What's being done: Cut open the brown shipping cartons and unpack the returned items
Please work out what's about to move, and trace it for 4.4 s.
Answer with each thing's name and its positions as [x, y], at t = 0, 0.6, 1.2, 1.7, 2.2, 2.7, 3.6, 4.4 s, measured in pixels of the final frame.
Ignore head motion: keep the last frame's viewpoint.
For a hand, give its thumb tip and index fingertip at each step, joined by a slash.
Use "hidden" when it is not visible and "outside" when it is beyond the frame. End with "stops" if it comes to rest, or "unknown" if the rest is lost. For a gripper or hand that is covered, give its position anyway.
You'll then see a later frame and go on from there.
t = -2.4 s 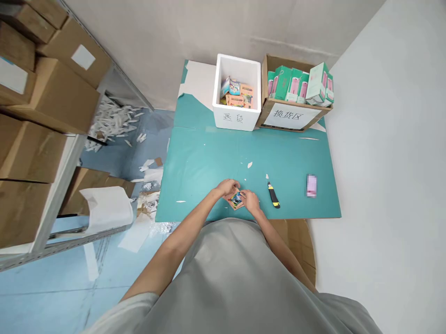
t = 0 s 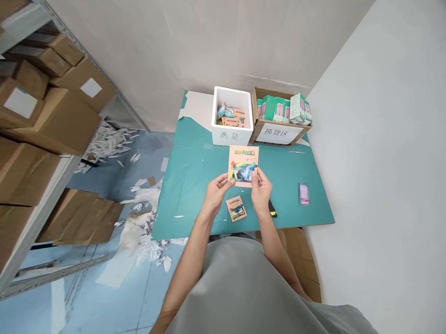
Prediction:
flat orange picture box: [243, 166] [241, 169] [234, 171] [235, 179] [251, 184] [226, 178] [235, 151] [235, 115]
left hand: [236, 179]/[234, 172] [221, 182]/[215, 168] [227, 182]/[226, 179] [222, 184]/[218, 178] [257, 200]/[255, 197] [226, 179]/[225, 175] [233, 160]/[227, 152] [223, 199]/[220, 196]
right hand: [253, 170]/[247, 167] [247, 174]/[243, 173] [235, 178]/[238, 169] [244, 182]/[241, 178] [248, 177]/[237, 180] [232, 185]/[227, 181] [244, 156]/[244, 151] [235, 211]/[236, 208]

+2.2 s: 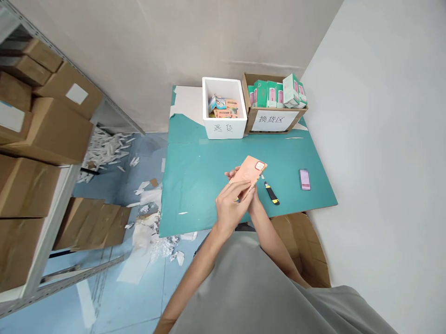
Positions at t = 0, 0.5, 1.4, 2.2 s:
flat orange picture box: [248, 174] [223, 171] [230, 143] [225, 106]
left hand: [254, 188]/[252, 185] [222, 171]/[222, 168] [228, 152]/[221, 145] [223, 192]/[220, 189]
right hand: [243, 167]/[233, 171] [228, 176]/[223, 173] [238, 146]/[238, 142] [237, 202]/[238, 200]

